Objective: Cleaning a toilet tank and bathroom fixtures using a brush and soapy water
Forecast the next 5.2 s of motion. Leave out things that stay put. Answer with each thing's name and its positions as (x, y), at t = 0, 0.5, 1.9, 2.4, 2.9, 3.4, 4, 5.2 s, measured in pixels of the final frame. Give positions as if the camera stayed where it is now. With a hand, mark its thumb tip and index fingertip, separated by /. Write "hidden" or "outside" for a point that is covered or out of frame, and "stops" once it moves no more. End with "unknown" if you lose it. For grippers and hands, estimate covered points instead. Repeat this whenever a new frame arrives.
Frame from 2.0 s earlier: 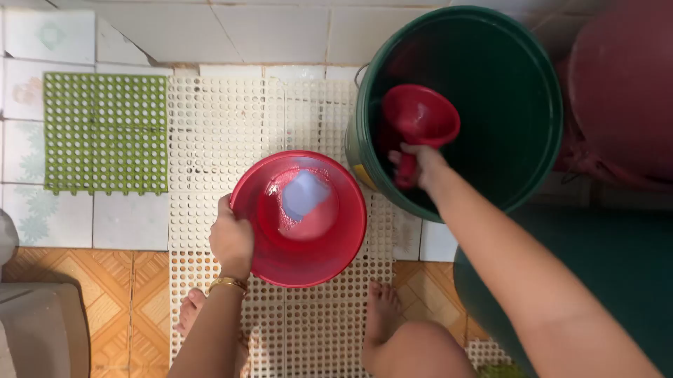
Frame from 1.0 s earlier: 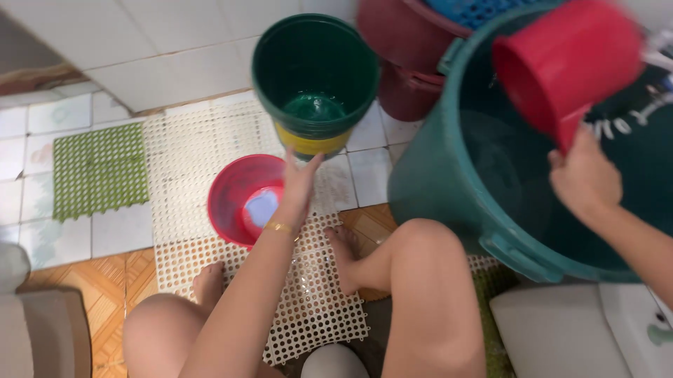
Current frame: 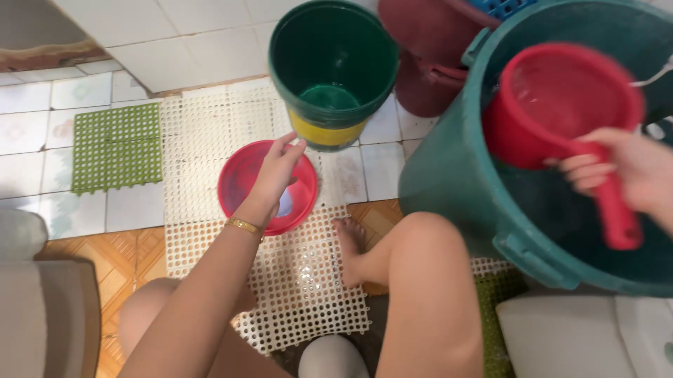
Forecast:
red plastic water dipper: (565, 110) hidden (311, 132) (325, 149) (309, 154) (394, 96) (623, 129) (528, 91)
left hand: (302, 145)/(296, 135) (258, 145)/(263, 143) (222, 127)/(244, 146) (238, 154)/(256, 171) (250, 164)/(260, 179) (219, 141)/(230, 156) (237, 185)/(247, 198) (329, 141)/(337, 149)

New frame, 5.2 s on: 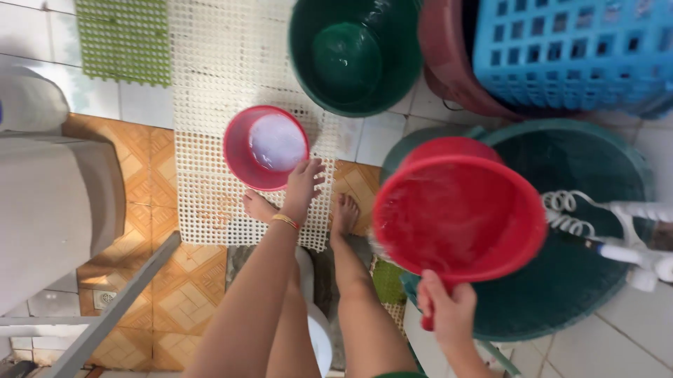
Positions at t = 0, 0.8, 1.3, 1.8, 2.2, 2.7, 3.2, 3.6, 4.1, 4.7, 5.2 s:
red plastic water dipper: (459, 213) (316, 164) (402, 199) (512, 215) (500, 226) (403, 210) (337, 192) (484, 233) (447, 209) hidden hidden
left hand: (313, 163)/(321, 163) (251, 163)/(259, 158) (252, 178)/(263, 178) (293, 174)/(304, 178) (291, 180)/(301, 182) (298, 158)/(305, 158) (253, 166)/(263, 165) (252, 175)/(262, 174) (255, 182)/(257, 185) (260, 156)/(258, 154) (264, 140)/(265, 146)
right hand: (431, 272)/(427, 293) (318, 227)/(323, 226) (390, 264)/(391, 267) (486, 245)/(475, 251) (466, 261)/(461, 267) (386, 284)/(389, 272) (335, 266)/(338, 261) (433, 284)/(435, 284) (397, 190)/(403, 181) (291, 168)/(283, 154) (295, 174)/(297, 170)

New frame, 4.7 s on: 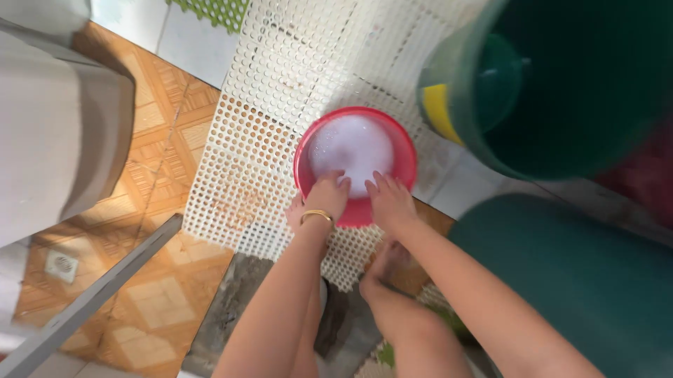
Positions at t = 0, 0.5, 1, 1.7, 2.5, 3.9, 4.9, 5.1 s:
red plastic water dipper: hidden hidden hidden hidden hidden outside (635, 314) (672, 362)
left hand: (346, 179)/(339, 171) (334, 143)/(329, 149) (331, 143)/(328, 146) (330, 140)/(327, 149) (344, 162)/(354, 161) (470, 241)/(476, 241) (587, 329)/(588, 333) (567, 331)/(569, 335)
right hand: (375, 204)/(369, 181) (347, 190)/(348, 185) (339, 171)/(344, 171) (334, 168)/(336, 168) (356, 165)/(346, 164) outside (621, 335)/(602, 320) outside

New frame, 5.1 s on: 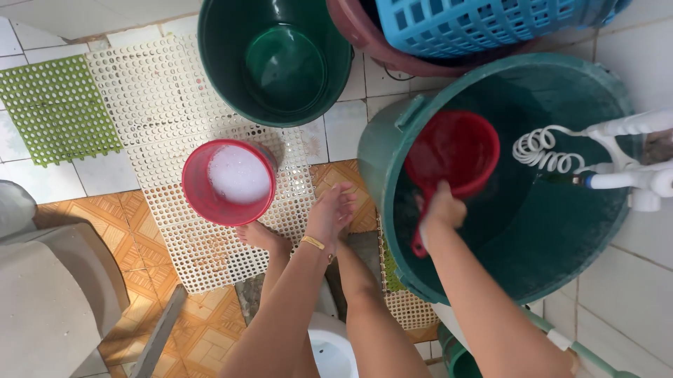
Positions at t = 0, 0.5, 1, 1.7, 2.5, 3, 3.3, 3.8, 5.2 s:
red plastic water dipper: (452, 156) (467, 210) (333, 176) (314, 170) (498, 171) (469, 203) stops
mint green toilet brush: (568, 347) (568, 347) (568, 347) (568, 347) (568, 347) (568, 347) (568, 347) (568, 347) (578, 356)
left hand: (337, 187)/(350, 187) (302, 192)/(321, 187) (203, 182)/(227, 173) (197, 197)/(220, 192) (254, 202)/(267, 197) (262, 198)/(282, 193) (265, 184)/(298, 178) (287, 194)/(313, 194) (558, 348)/(539, 339)
right hand: (443, 181)/(437, 187) (441, 270)/(438, 268) (293, 243)/(299, 234) (260, 250)/(272, 249) (447, 227)/(429, 217) (317, 199)/(307, 201) (279, 183)/(262, 192) (277, 216)/(274, 203) (580, 344)/(573, 342)

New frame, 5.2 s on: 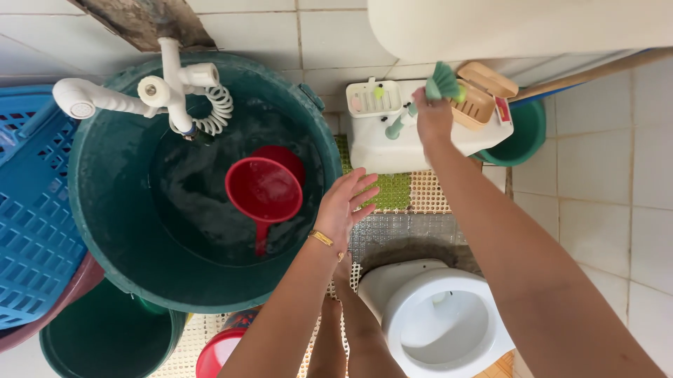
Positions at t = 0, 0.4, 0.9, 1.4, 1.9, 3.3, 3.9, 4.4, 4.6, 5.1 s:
small red bucket: (223, 352) (223, 352) (223, 352) (223, 352) (223, 352) (223, 352) (237, 355) (227, 352) (233, 357) (295, 346)
mint green toilet brush: (423, 103) (363, 212) (124, 332) outside outside outside (220, 360) (235, 355) (239, 354) (379, 262)
left hand: (355, 176)/(365, 173) (347, 229)/(341, 200) (211, 341)/(202, 322) outside outside outside (257, 372)/(255, 377) (252, 373)/(249, 374) (258, 376)/(255, 375) outside/(263, 369)
right hand: (413, 95)/(421, 92) (353, 214)/(348, 219) (189, 358)/(194, 309) (275, 304)/(267, 296) outside outside/(216, 369) (242, 339)/(239, 333) (253, 336)/(249, 329) (262, 340)/(256, 331) (339, 304)/(337, 288)

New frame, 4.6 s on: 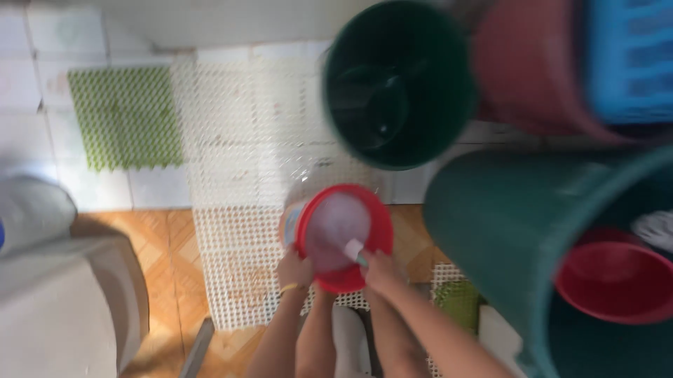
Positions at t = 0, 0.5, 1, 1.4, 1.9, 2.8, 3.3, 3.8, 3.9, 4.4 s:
small red bucket: (342, 237) (368, 318) (431, 349) outside (457, 361) outside (458, 375) stops
mint green toilet brush: (357, 253) (336, 306) stops
white slotted soap dish with soap pieces: (637, 376) (637, 376) (637, 376) (637, 376) (637, 376) (637, 376) (608, 336) outside outside outside
left hand: (304, 258)/(295, 246) (338, 305)/(333, 278) (411, 308)/(412, 282) (460, 361)/(459, 341) (460, 328)/(461, 316) (518, 336)/(525, 329) (594, 301)/(586, 296) outside outside outside
right hand: (363, 270)/(363, 254) (388, 342)/(393, 328) outside outside outside outside outside outside outside outside

